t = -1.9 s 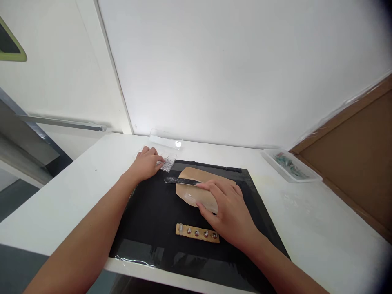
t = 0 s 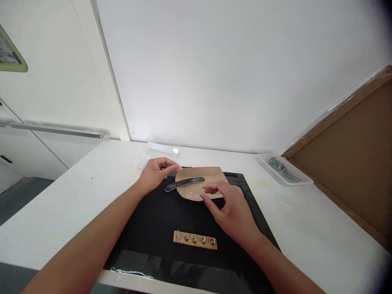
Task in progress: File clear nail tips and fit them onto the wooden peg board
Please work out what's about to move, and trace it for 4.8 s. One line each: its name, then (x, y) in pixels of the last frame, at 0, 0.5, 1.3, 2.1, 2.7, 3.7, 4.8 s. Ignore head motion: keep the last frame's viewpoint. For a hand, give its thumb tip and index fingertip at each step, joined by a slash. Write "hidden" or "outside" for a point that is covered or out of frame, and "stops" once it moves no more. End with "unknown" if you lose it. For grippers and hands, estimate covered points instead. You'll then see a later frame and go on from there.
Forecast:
black curved nail file: (184, 182) (184, 182) (184, 182) (184, 182) (188, 181) (184, 185) (198, 186)
clear nail tip: (181, 167) (203, 190) (207, 192) (204, 197) (208, 188) (204, 188) (212, 180)
left hand: (179, 165)/(178, 168) (203, 192)/(202, 189) (204, 197)/(206, 190) (203, 199)/(205, 198) (191, 181)/(199, 170) (186, 186)/(185, 186) (201, 187)/(203, 190)
right hand: (205, 193)/(205, 190) (208, 191)/(204, 189) (208, 192)/(205, 182) (202, 197)/(201, 194) (211, 188)/(209, 185) (206, 187)/(206, 190) (212, 180)/(214, 184)

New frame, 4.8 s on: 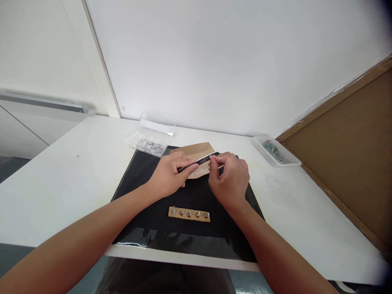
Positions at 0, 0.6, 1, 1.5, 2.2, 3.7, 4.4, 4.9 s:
black curved nail file: (197, 163) (196, 160) (197, 158) (199, 159) (198, 158) (196, 158) (182, 153) (183, 162)
clear nail tip: (210, 158) (204, 158) (209, 151) (200, 160) (206, 153) (203, 156) (204, 159) (201, 162)
left hand: (198, 165)/(200, 169) (196, 164)/(197, 172) (195, 163)/(197, 170) (196, 162)/(194, 176) (197, 162)/(199, 172) (196, 162)/(201, 164) (182, 152)/(187, 148) (199, 159)/(203, 164)
right hand: (210, 159)/(212, 163) (206, 157)/(208, 163) (207, 154)/(209, 161) (205, 156)/(207, 164) (206, 153)/(209, 161) (203, 156)/(206, 164) (205, 159)/(209, 163) (204, 162)/(208, 170)

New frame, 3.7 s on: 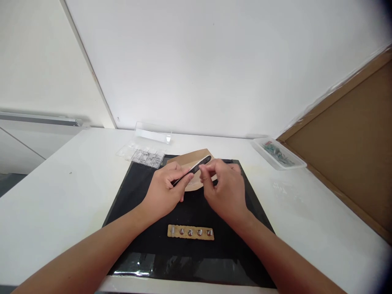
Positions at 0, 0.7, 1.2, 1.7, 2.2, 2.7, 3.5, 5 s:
black curved nail file: (193, 171) (178, 164) (176, 178) stops
clear nail tip: (200, 167) (202, 170) (198, 174) (201, 183) (199, 185) (184, 225) (180, 233) (181, 233)
left hand: (193, 175)/(199, 176) (178, 164)/(183, 158) (196, 172)/(201, 176) (200, 183)/(198, 171) (199, 187)/(192, 174) (182, 170)/(189, 170) (176, 167)/(170, 139) (176, 168)/(176, 149)
right hand: (200, 167)/(204, 175) (203, 171)/(208, 175) (202, 174)/(207, 183) (200, 184)/(208, 190) (195, 188)/(200, 183) (177, 241)/(188, 220) (175, 246)/(186, 229) (177, 249)/(186, 229)

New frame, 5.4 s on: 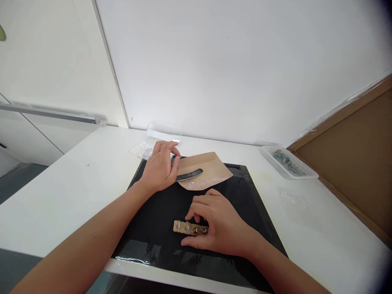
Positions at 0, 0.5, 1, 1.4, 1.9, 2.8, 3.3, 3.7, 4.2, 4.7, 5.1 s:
clear nail tip: hidden hidden hidden hidden hidden hidden hidden hidden (192, 170) (204, 181) (205, 182)
left hand: (177, 159)/(180, 144) (161, 154)/(160, 156) (168, 162)/(166, 161) (170, 166)/(167, 162) (166, 167)/(165, 164) (161, 167)/(163, 167) (162, 167)/(163, 168) (163, 163)/(164, 165) (192, 171)/(190, 170) (203, 182)/(208, 182) (203, 183)/(207, 183)
right hand: (183, 247)/(192, 223) (215, 182)/(206, 184) (213, 188)/(212, 174) (212, 186)/(212, 172) (210, 186)/(210, 173) (208, 190)/(205, 176) (207, 191)/(204, 177) (207, 190)/(203, 177) (208, 182)/(205, 177) (208, 183)/(205, 183) (208, 182)/(207, 182)

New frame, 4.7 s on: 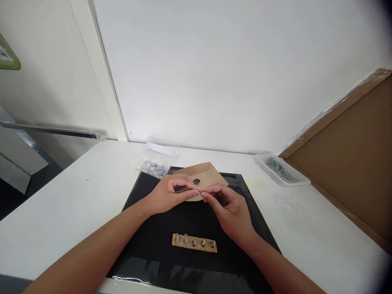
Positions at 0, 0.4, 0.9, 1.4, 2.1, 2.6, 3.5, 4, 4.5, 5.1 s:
black curved nail file: (180, 189) (180, 189) (180, 189) (180, 189) (184, 187) (184, 188) (185, 184) (196, 184) (196, 180) (199, 187)
left hand: (199, 192)/(204, 192) (199, 193)/(203, 193) (200, 195)/(198, 195) (194, 188)/(198, 188) (188, 187)/(187, 186) (189, 190)/(185, 188) (185, 183)/(182, 186) (193, 185)/(191, 185) (194, 185)/(196, 179) (198, 192)/(197, 193)
right hand: (203, 193)/(202, 193) (204, 192)/(202, 192) (202, 191)/(203, 193) (209, 185)/(211, 189) (205, 187)/(205, 187) (204, 189)/(204, 191) (204, 191)/(205, 192) (206, 187)/(207, 189) (207, 188)/(208, 190) (205, 188)/(206, 192)

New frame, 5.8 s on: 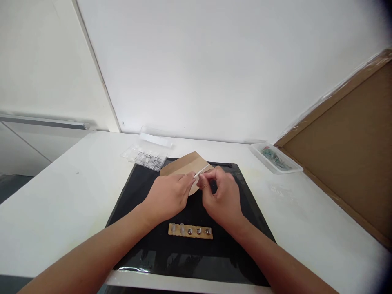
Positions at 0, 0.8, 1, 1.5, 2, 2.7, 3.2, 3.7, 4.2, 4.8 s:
black curved nail file: (195, 176) (197, 176) (192, 173) (183, 177) stops
clear nail tip: (200, 176) (200, 176) (202, 173) (199, 177) (197, 182) (197, 186) (193, 226) (191, 232) stops
left hand: (192, 183)/(193, 182) (193, 183)/(195, 179) (189, 179)/(189, 174) (186, 175)/(186, 164) (197, 180)/(201, 181) (200, 186)/(201, 190) (181, 169)/(191, 164) (179, 169)/(173, 142) (184, 174)/(174, 144) (185, 174)/(176, 145)
right hand: (201, 176)/(203, 182) (202, 177)/(204, 183) (204, 173)/(206, 177) (200, 179)/(204, 182) (201, 182)/(204, 188) (196, 188)/(199, 184) (189, 240)/(196, 222) (189, 248)/(194, 231) (189, 245)/(194, 231) (189, 244)/(196, 231)

